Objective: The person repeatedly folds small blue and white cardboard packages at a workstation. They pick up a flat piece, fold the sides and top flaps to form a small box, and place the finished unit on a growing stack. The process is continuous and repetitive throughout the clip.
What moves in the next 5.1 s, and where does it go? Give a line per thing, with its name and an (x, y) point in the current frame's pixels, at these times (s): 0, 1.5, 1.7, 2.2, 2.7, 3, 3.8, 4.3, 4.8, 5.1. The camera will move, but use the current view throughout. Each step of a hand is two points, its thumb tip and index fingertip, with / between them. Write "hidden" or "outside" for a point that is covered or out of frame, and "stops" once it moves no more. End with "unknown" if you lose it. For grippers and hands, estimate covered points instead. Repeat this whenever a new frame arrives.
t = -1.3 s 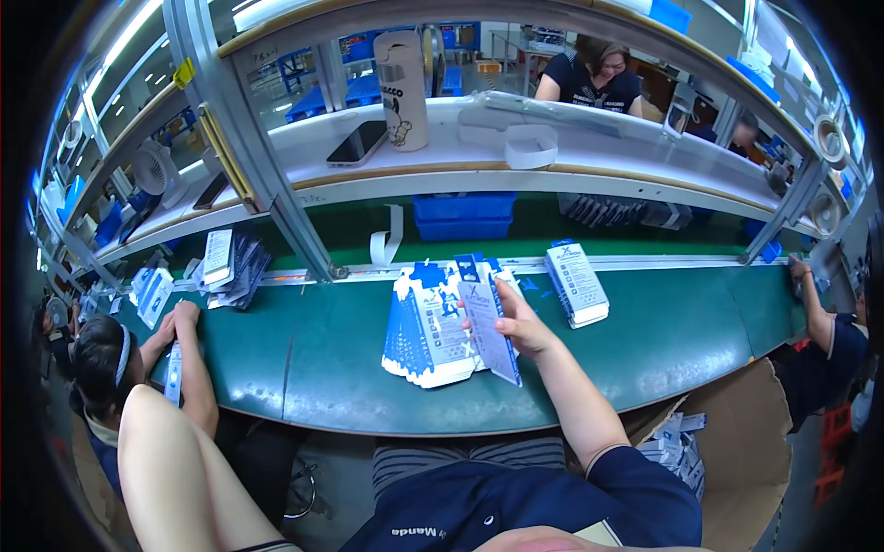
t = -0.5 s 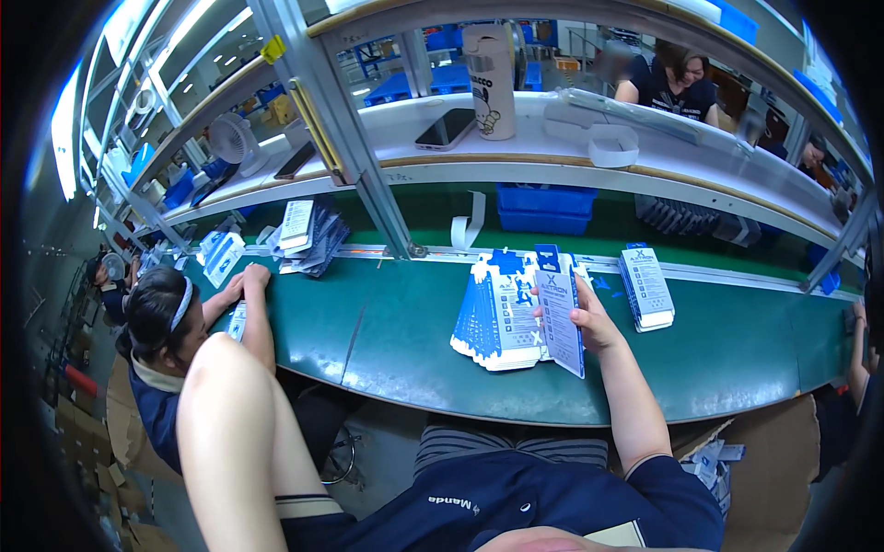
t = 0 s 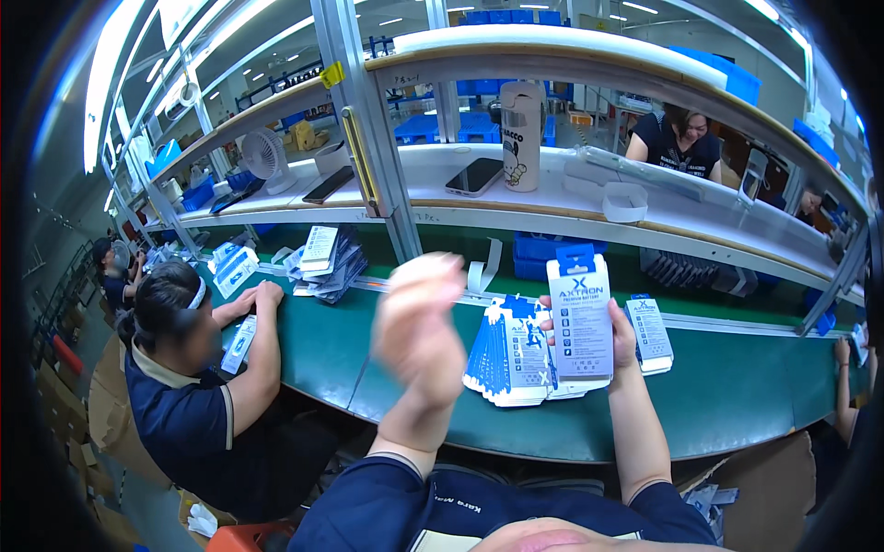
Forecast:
blue and white Axtron cardboard package: (581, 317) (546, 269) (543, 275) (564, 269) (569, 284) (560, 288) (558, 270) (564, 276) (556, 302) (568, 310)
left hand: (437, 325)/(442, 289) (552, 276)/(566, 250) (550, 273)/(557, 239) (563, 256)/(552, 212) (557, 255)/(558, 228) (553, 254)/(561, 225) (550, 257)/(558, 239) (557, 255)/(557, 249) (558, 261)/(552, 265) (560, 277)/(559, 275)
right hand: (608, 295)/(561, 284) (576, 254)/(597, 222) (579, 255)/(587, 238) (589, 253)/(595, 250) (583, 257)/(590, 245) (574, 262)/(575, 244) (572, 266)/(571, 249) (577, 261)/(577, 258) (571, 274)/(569, 269) (574, 275)/(572, 272)

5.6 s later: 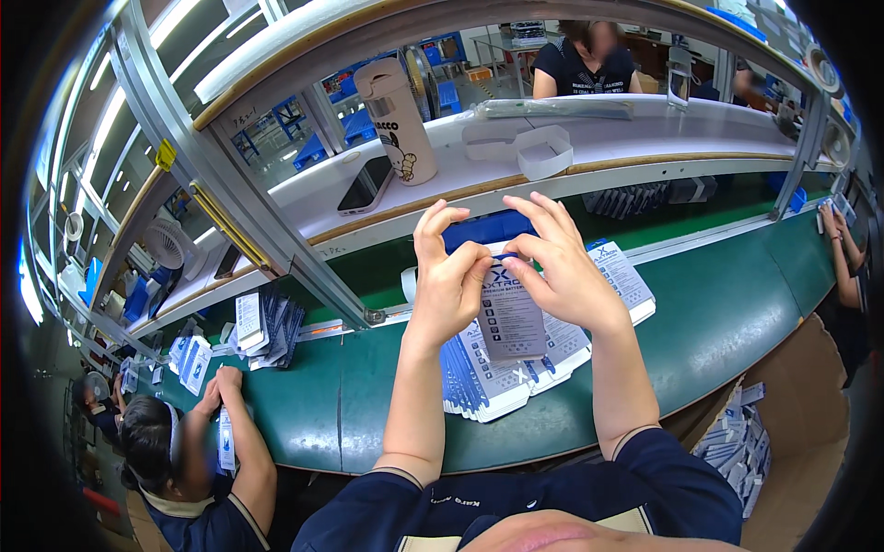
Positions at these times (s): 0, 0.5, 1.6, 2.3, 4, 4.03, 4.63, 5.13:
blue and white Axtron cardboard package: (511, 306) (514, 307) (503, 286) (495, 281) (490, 284) (493, 285) (506, 290) (505, 293)
left hand: (490, 260)/(486, 261) (495, 274)/(485, 276) (467, 241)/(459, 212) (437, 249)/(428, 229) (437, 252)/(436, 232) (442, 252)/(442, 231) (470, 251)/(460, 230) (459, 242)/(463, 229)
right hand: (513, 262)/(514, 256) (509, 281)/(510, 277) (506, 256)/(507, 207) (502, 244)/(530, 205) (501, 242)/(512, 223) (503, 240)/(514, 227) (531, 215)/(525, 198) (526, 215)/(519, 212)

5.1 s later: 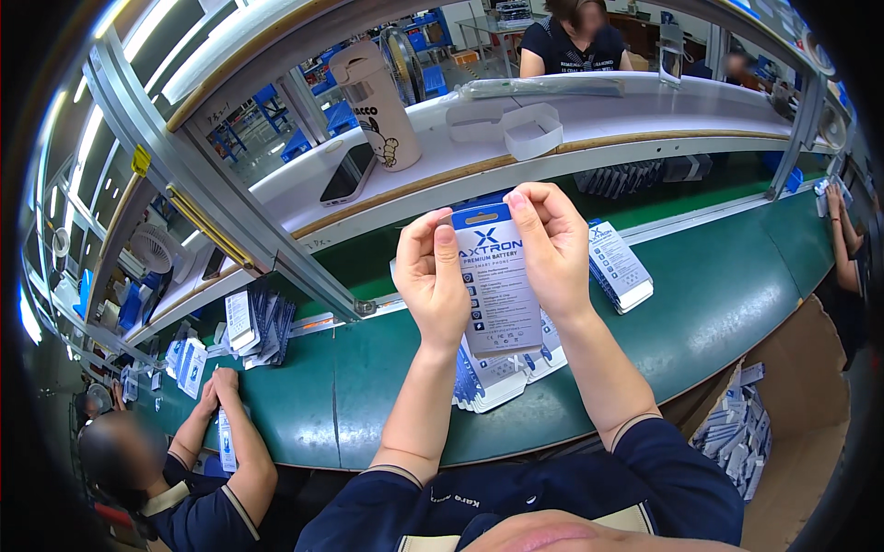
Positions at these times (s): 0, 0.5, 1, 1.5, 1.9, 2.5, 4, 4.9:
blue and white Axtron cardboard package: (496, 280) (497, 298) (490, 306) (489, 302) (494, 299) (482, 300) (469, 294) (488, 288)
left hand: (445, 228)/(449, 215) (443, 241)/(448, 250) (433, 254)/(437, 248) (424, 253)/(428, 249) (424, 259)/(428, 251) (431, 265)/(433, 254) (419, 286)/(425, 272) (494, 253)/(475, 224)
right hand: (514, 197)/(508, 194) (521, 217)/(514, 190) (510, 228)/(503, 204) (500, 223)/(490, 224) (506, 228)/(490, 224) (505, 237)/(495, 235) (507, 245)/(497, 237) (504, 210)/(523, 222)

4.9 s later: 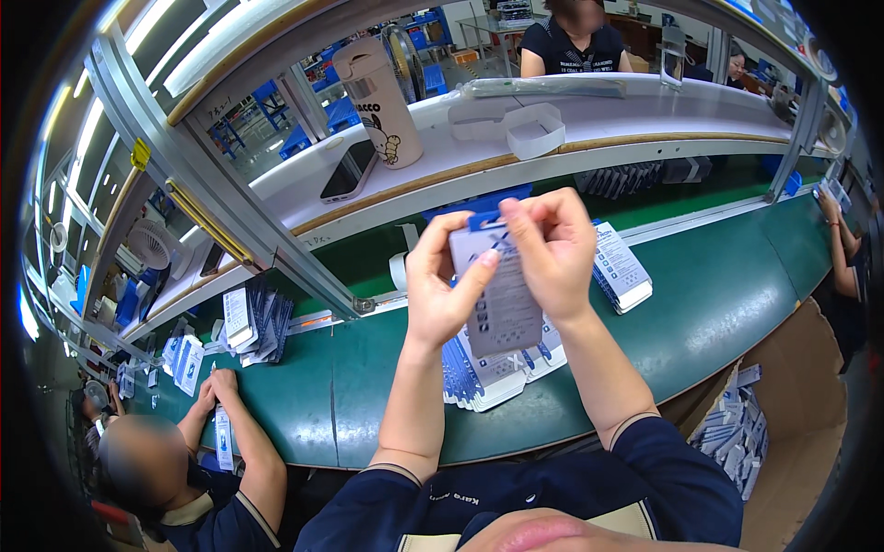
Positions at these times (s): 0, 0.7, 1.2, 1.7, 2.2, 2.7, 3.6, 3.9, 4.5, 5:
blue and white Axtron cardboard package: (497, 287) (594, 242) (596, 261) (624, 264) stops
blue and white Axtron cardboard package: hidden (545, 313) (538, 313) (503, 246) (497, 214) (502, 238) (526, 227) (521, 226) (532, 214) (494, 217)
left hand: (495, 253)/(476, 222) (520, 277)/(491, 261) (533, 324)/(516, 256) (480, 242)/(478, 215) (459, 223)/(439, 192) (465, 226)/(439, 190) (450, 240)/(459, 217) (452, 239)/(461, 222) (458, 224)/(460, 207) (520, 258)/(453, 180)
right hand: (506, 209)/(524, 222) (595, 275)/(598, 206) (581, 274)/(592, 198) (521, 255)/(512, 223) (521, 226)/(514, 211) (537, 220)/(480, 216) (537, 254)/(500, 190) (542, 247)/(495, 200) (546, 242)/(512, 186) (510, 287)/(497, 179)

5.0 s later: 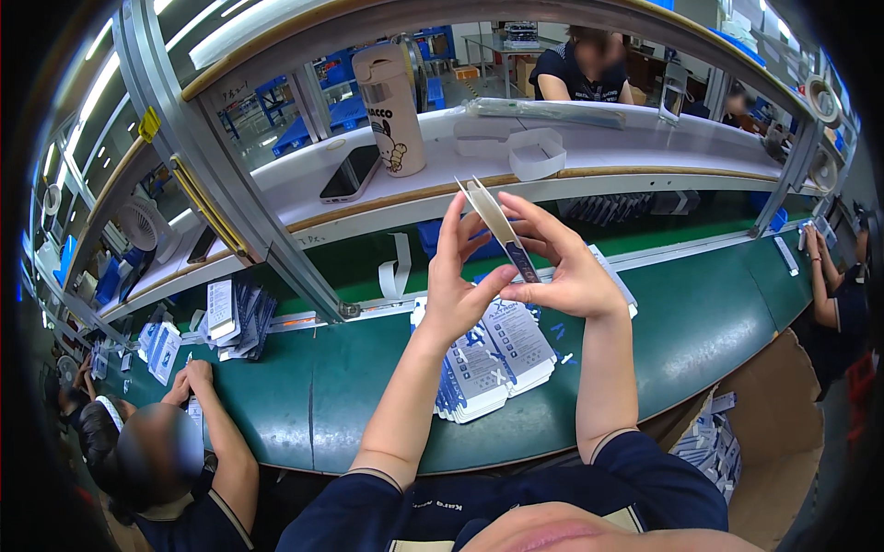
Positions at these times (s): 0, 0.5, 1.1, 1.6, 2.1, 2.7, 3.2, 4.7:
blue and white Axtron cardboard package: (500, 232) (470, 235) (466, 215) (478, 213) (487, 227) (476, 223) (508, 221) (500, 270)
left hand: (516, 274)/(459, 193) (471, 236)/(449, 210) (460, 227)/(452, 206) (485, 242)/(477, 243) (505, 267)/(496, 246) (465, 240)/(479, 235) (492, 275)/(493, 288) (478, 235)/(447, 196)
right hand: (505, 301)/(503, 196) (496, 300)/(495, 208) (513, 254)/(492, 221) (523, 225)/(509, 208) (529, 258)/(510, 234) (519, 251)/(518, 262) (544, 215)/(535, 226) (511, 234)/(503, 202)

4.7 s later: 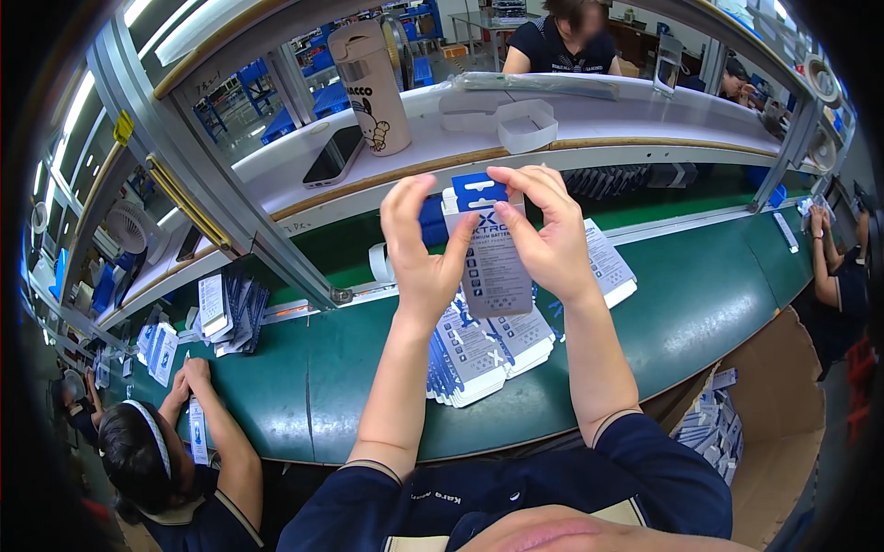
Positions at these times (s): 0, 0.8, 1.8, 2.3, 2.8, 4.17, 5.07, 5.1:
blue and white Axtron cardboard package: (490, 248) (484, 242) (496, 262) (501, 271) (490, 276) (478, 251) (486, 265) (486, 265)
left hand: (467, 212)/(431, 173) (470, 224)/(467, 195) (480, 236)/(476, 228) (481, 231)/(473, 241) (481, 239)/(472, 245) (445, 222)/(438, 211) (434, 220)/(439, 208) (435, 218)/(439, 201)
right hand: (502, 210)/(491, 176) (495, 219)/(482, 194) (496, 229)/(495, 224) (498, 237)/(497, 233) (495, 247)/(496, 248) (496, 242)/(488, 184) (509, 191)/(497, 197) (509, 190)/(496, 194)

